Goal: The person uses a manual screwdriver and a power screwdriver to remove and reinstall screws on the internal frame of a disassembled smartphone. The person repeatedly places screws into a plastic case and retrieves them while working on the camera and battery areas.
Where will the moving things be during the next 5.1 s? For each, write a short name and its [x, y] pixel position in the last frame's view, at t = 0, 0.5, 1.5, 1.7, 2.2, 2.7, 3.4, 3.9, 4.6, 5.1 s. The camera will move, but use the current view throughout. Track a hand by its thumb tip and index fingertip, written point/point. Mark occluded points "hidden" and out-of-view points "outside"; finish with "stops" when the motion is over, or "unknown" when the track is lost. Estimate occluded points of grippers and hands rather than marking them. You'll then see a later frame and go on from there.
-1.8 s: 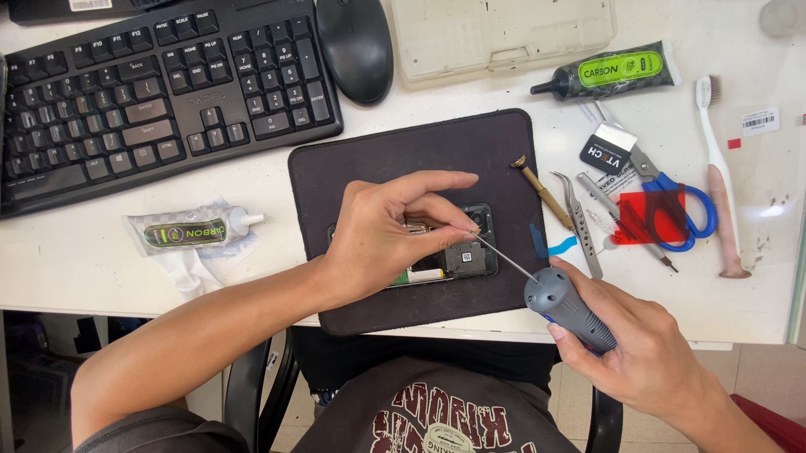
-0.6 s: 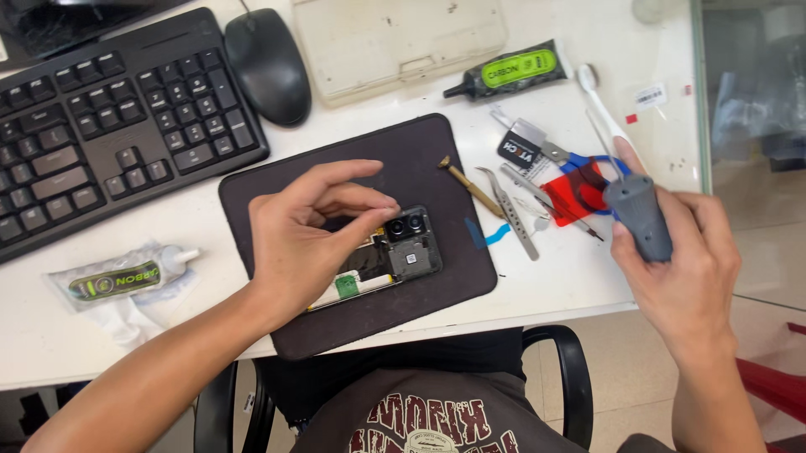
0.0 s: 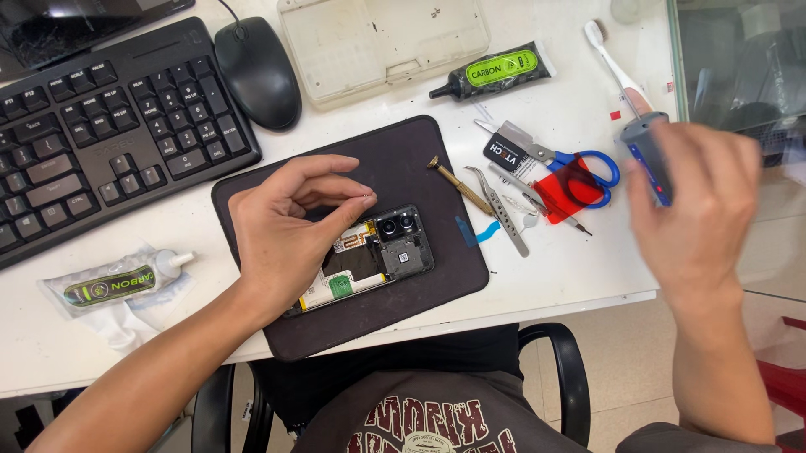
gray power screwdriver: [652, 156] [616, 167] stops
brass manual screwdriver: [462, 187] [433, 168] [457, 188] [451, 187] [442, 204] [449, 193] [451, 218] [446, 231] [442, 236] [441, 239]
left hand: [363, 198]/[352, 161] [363, 192]/[350, 158] [391, 219]/[385, 182] [390, 219]/[384, 182] [391, 222]/[385, 180] [394, 220]/[385, 173] [385, 239]/[378, 169] [401, 274]/[401, 200] [401, 272]/[402, 207] [394, 278]/[407, 241]
right hand: [624, 168]/[647, 138] [436, 180]/[437, 162] [433, 208]/[477, 128] [430, 207]/[467, 130] [420, 214]/[453, 153] [423, 211]/[461, 143] [426, 231]/[458, 182] [432, 242]/[454, 208] [425, 247]/[444, 212] [426, 248]/[446, 218]

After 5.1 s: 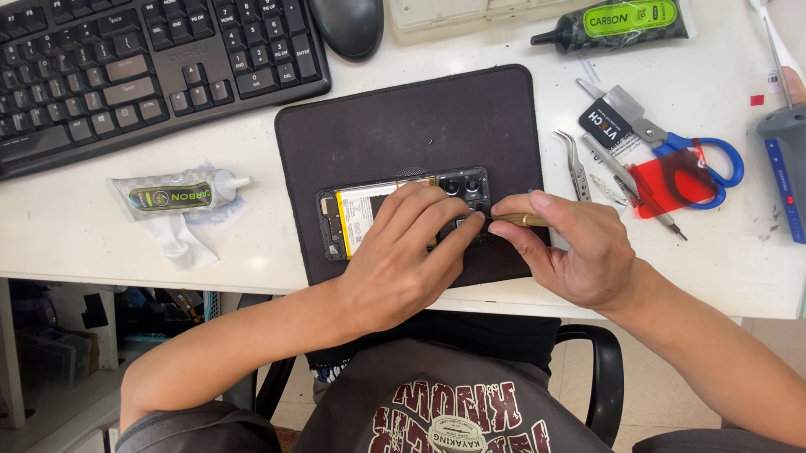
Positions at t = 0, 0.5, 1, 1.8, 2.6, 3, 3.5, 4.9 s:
brass manual screwdriver: [521, 220] [532, 210] [548, 191] [541, 192] [550, 189] [553, 185] [552, 183] hidden
left hand: [453, 253]/[478, 216] [463, 259]/[480, 218] [463, 260]/[480, 222] [461, 261]/[480, 221] [463, 263]/[487, 222] [461, 260]/[485, 227] [458, 261]/[483, 225] [459, 263]/[481, 233]
right hand: [496, 227]/[539, 198] [508, 219]/[550, 174] [517, 204]/[572, 141] [512, 200]/[560, 144] [522, 200]/[577, 140] [531, 196]/[583, 133] [528, 193]/[582, 130] [513, 242]/[496, 218]

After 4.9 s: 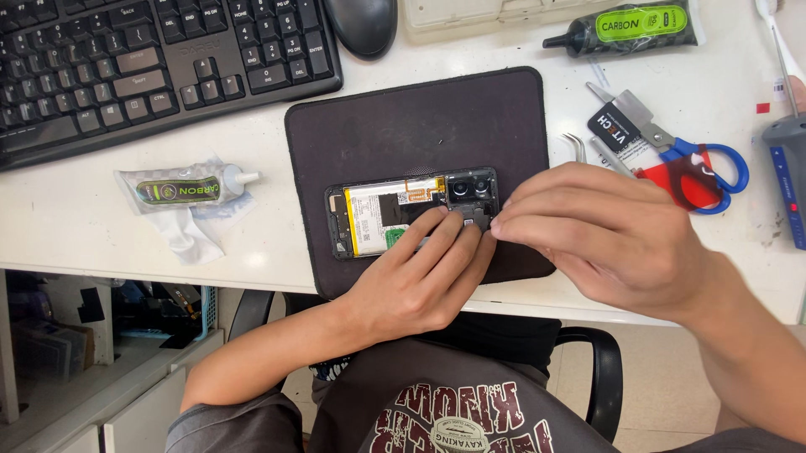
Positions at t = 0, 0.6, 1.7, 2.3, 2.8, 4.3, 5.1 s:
brass manual screwdriver: hidden hidden hidden [640, 163] [606, 41] [499, 118] [529, 240]
left hand: [463, 262]/[486, 232] [425, 253]/[415, 186] [424, 252]/[411, 184] [416, 266]/[408, 196] [423, 267]/[413, 198] [426, 266]/[415, 192] [424, 260]/[415, 190]
right hand: [519, 240]/[504, 216] [508, 236]/[502, 206] [508, 229]/[502, 203] [609, 166]/[656, 91] [580, 48]/outside [483, 121]/[509, 50] [512, 246]/[532, 216]

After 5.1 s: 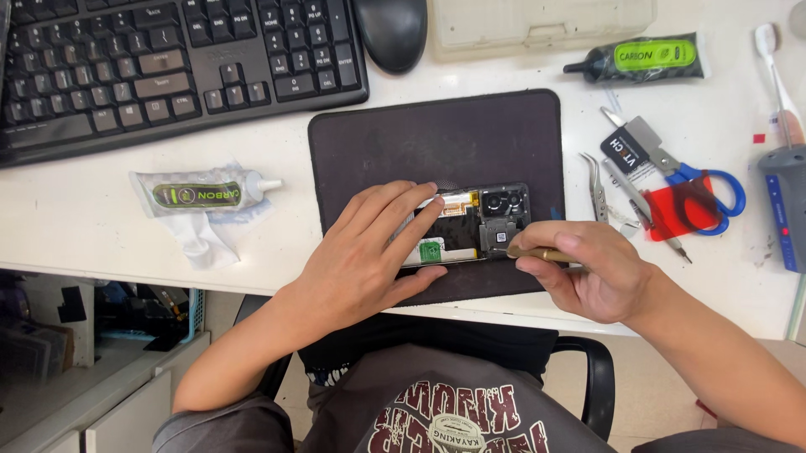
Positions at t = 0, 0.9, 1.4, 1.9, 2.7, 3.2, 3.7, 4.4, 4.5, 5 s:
brass manual screwdriver: [544, 254] hidden hidden hidden hidden [654, 255] [580, 216] [593, 220] [594, 221] [602, 224]
left hand: [439, 271]/[435, 203] [439, 270]/[436, 202] [437, 268]/[436, 203] [437, 269]/[436, 204] [437, 269]/[435, 202] [432, 276]/[463, 246] [442, 278]/[472, 248] [463, 273]/[459, 268] [470, 272]/[461, 271] [470, 269]/[464, 266]
right hand: [524, 259]/[553, 230] [523, 297]/[498, 278] [508, 270]/[479, 239] [509, 273]/[483, 243] [513, 267]/[481, 239] [629, 239]/[657, 229] [572, 226]/[571, 216] [572, 228]/[578, 219] stops

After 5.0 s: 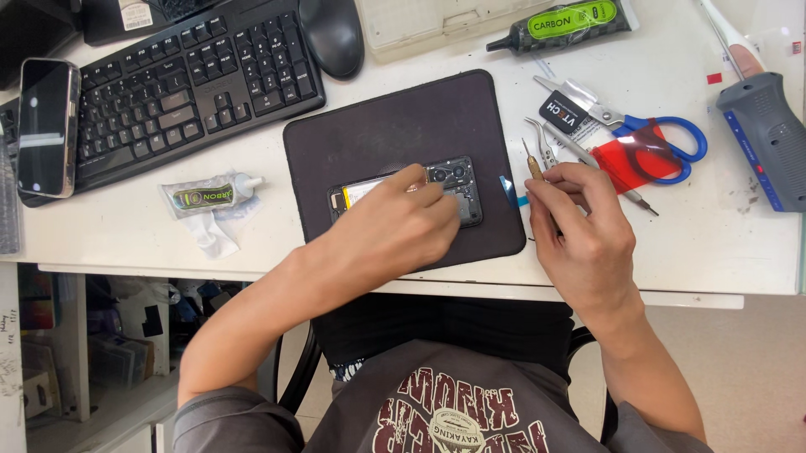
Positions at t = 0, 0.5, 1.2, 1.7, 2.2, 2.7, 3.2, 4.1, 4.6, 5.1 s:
gray power screwdriver: [767, 141] [767, 141] [776, 153] [528, 265] [533, 265] [533, 266] [529, 264] [533, 262] [529, 262] [525, 260]
brass manual screwdriver: [538, 174] [508, 185] stops
disassembled smartphone: [405, 201] [387, 206] [406, 212] [412, 216] [413, 217] [412, 217] stops
left hand: [427, 233]/[421, 230] [396, 239]/[388, 172] [428, 233]/[381, 172] [416, 244]/[414, 205] stops
right hand: [536, 192]/[533, 179] [634, 172]/[643, 145] [735, 168]/[767, 139] [531, 285]/[540, 232] [536, 291]/[548, 239] [538, 292]/[550, 239] [537, 288]/[546, 234] [544, 291]/[556, 235] [544, 293]/[552, 233] [543, 291]/[550, 231]

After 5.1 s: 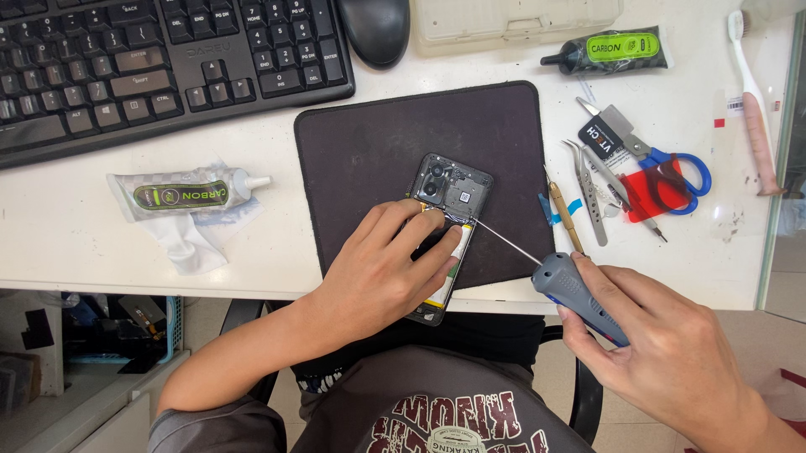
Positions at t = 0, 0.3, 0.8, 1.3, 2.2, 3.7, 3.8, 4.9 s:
gray power screwdriver: [579, 298] [585, 298] [766, 235] [743, 199] hidden [759, 225] stops
brass manual screwdriver: [564, 216] [564, 216] [564, 216] [564, 216] [697, 89] outside outside outside
disassembled smartphone: [441, 239] [442, 239] [431, 232] [419, 216] stops
left hand: [451, 264]/[455, 232] [450, 264]/[457, 231] [458, 274]/[409, 182] [431, 261]/[459, 180] [445, 256]/[452, 186] [445, 258]/[450, 187] [449, 259]/[453, 185] outside
right hand: [570, 319]/[582, 261] [576, 315]/[590, 258] [736, 246]/[769, 234] [716, 218]/[774, 192] [688, 122]/[716, 118] outside outside outside

